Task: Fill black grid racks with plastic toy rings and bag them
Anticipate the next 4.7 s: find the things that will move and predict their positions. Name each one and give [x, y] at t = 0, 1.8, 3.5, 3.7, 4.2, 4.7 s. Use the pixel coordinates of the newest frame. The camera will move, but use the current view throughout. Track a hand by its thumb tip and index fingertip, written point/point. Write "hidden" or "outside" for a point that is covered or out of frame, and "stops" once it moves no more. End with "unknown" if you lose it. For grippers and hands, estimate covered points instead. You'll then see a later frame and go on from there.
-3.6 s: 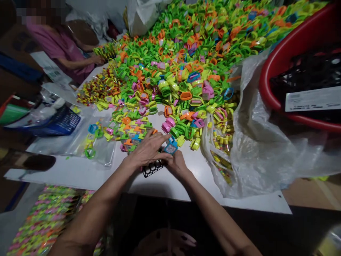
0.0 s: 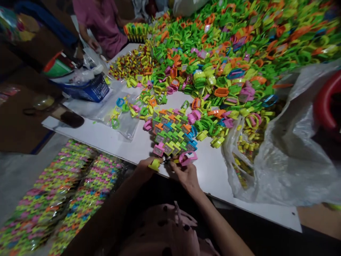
black grid rack of toy rings: [172, 138] [160, 125] [160, 125] [160, 125] [160, 125] [170, 132]
pink toy ring: [187, 158] [170, 159] stops
green toy ring: [185, 105] [182, 98] [177, 158] stops
blue toy ring: [120, 102] [120, 102] [128, 91] [181, 99] [210, 155] [198, 158]
left hand: [159, 165]/[163, 164] [148, 154]/[144, 147] [128, 88]/[131, 87] [172, 98]/[178, 95] [130, 106]/[129, 103] [150, 98]/[146, 90]
right hand: [171, 163]/[172, 164] [190, 108]/[193, 101] [219, 124]/[219, 112] [193, 109]/[194, 100] [192, 157]/[197, 157] [182, 157]/[183, 156]

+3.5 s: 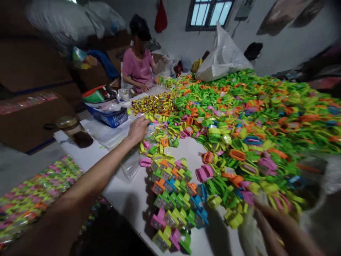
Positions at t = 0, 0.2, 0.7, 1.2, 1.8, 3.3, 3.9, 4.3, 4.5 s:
black grid rack of toy rings: [175, 203] [175, 203] [175, 203] [186, 196] [185, 207] [180, 181] [178, 182] [174, 178] [174, 180]
yellow toy ring: [163, 239] [163, 239] [163, 239] [163, 239] [166, 229] hidden hidden hidden hidden
pink toy ring: [175, 240] [175, 240] [175, 240] [175, 240] [190, 249] hidden hidden hidden hidden
green toy ring: [185, 241] [185, 241] [185, 241] [185, 241] [187, 227] hidden hidden hidden hidden
blue toy ring: [149, 127] [204, 160] [234, 248] [217, 241] [190, 222] hidden hidden hidden hidden
pink toy ring: hidden hidden hidden hidden hidden hidden outside [215, 224] [213, 226]
left hand: [151, 127]/[153, 126] [198, 161]/[204, 158] [146, 140]/[145, 137] [172, 149]/[169, 138] [183, 198]/[176, 176] [219, 225]/[208, 221] [214, 229]/[217, 216] [211, 224]/[224, 217] [208, 220]/[212, 219]
right hand: [252, 213]/[252, 195] [222, 186]/[223, 171] [209, 245]/[214, 243] [192, 232]/[193, 229] [186, 228]/[181, 220] unknown

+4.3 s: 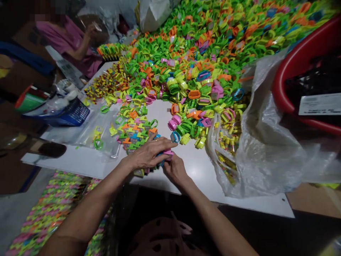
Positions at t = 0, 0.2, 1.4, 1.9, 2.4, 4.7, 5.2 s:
black grid rack of toy rings: [139, 141] [140, 142] [154, 161] [153, 159] [152, 158] stops
clear plastic bag: hidden hidden hidden hidden hidden [101, 142] [85, 122]
pink toy ring: [168, 153] [169, 155] [170, 180] stops
left hand: [169, 155]/[178, 146] [167, 154]/[173, 152] [150, 138]/[152, 129] [174, 144]/[168, 146] [173, 144]/[166, 144] [112, 137]/[113, 135] [79, 103]/[81, 106]
right hand: [165, 160]/[163, 157] [163, 160]/[162, 156] [183, 156]/[181, 151] [166, 153]/[161, 151] unknown

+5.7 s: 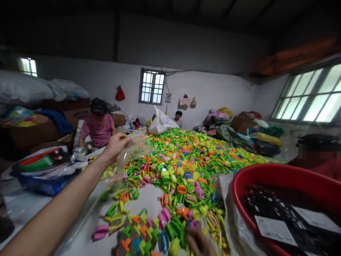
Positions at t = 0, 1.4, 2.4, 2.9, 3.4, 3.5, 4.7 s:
black grid rack of toy rings: [140, 236] [140, 236] [140, 236] [140, 236] [140, 236] outside outside
clear plastic bag: [125, 160] [151, 175] [186, 215] [158, 166] [153, 211] [155, 223] outside
left hand: [131, 138]/[129, 139] [137, 156]/[134, 156] [166, 186]/[168, 184] [142, 187]/[139, 192] [128, 227]/[129, 228] outside/[123, 255] outside
right hand: [182, 235]/[182, 219] [187, 185]/[186, 191] [175, 196]/[180, 197] [173, 178]/[175, 180] [173, 239]/[171, 237] outside outside

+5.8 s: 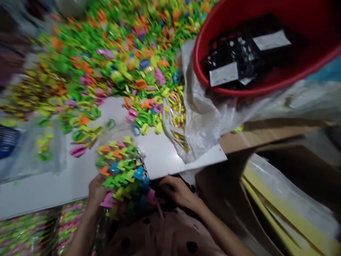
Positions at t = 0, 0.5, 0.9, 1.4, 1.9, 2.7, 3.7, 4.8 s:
black grid rack of toy rings: [125, 174] [122, 191] [124, 189] [118, 184] stops
clear plastic bag: [118, 144] [107, 156] [104, 151] [109, 147] stops
pink toy ring: [132, 115] [132, 115] [132, 115] [126, 119] [126, 118] [145, 137] [150, 149] [151, 160]
small yellow stick insert: hidden hidden hidden [158, 143] [153, 132] [167, 140] [158, 146] [160, 155]
left hand: [111, 181]/[105, 184] [90, 194]/[89, 180] [140, 169]/[138, 156] [118, 119]/[122, 116] [123, 114]/[125, 114] [150, 136]/[150, 131] [157, 148]/[154, 150] [158, 157]/[155, 158]
right hand: [161, 187]/[157, 189] [149, 172]/[144, 170] [133, 173]/[129, 175] [153, 148]/[152, 148] [154, 136]/[151, 132] [162, 142]/[159, 136] [158, 148]/[154, 146] [158, 156]/[156, 156]

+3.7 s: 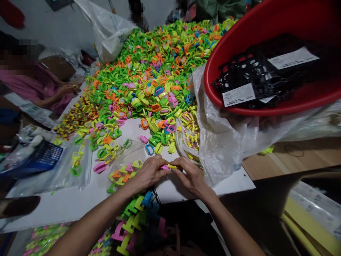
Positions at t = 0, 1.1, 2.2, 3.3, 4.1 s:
black grid rack of toy rings: [136, 206] [136, 206] [138, 199] [141, 211] [142, 212]
pink toy ring: [165, 168] [167, 180] [154, 188] [160, 184] [156, 186]
small yellow stick insert: [173, 167] [175, 177] hidden hidden hidden
left hand: [172, 170]/[170, 170] [173, 179]/[171, 180] [152, 210]/[153, 201] [145, 183]/[147, 183] [151, 185]/[154, 183]
right hand: [173, 170]/[168, 167] [174, 179]/[171, 178] [154, 192]/[151, 194] [156, 192]/[153, 193] [156, 192]/[150, 190]

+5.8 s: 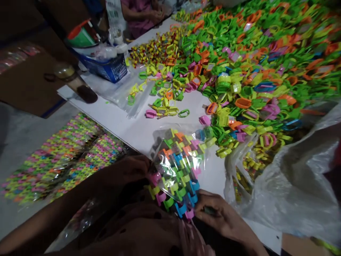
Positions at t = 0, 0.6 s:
black grid rack of toy rings: [176, 174] [113, 231]
clear plastic bag: [178, 158] [179, 147]

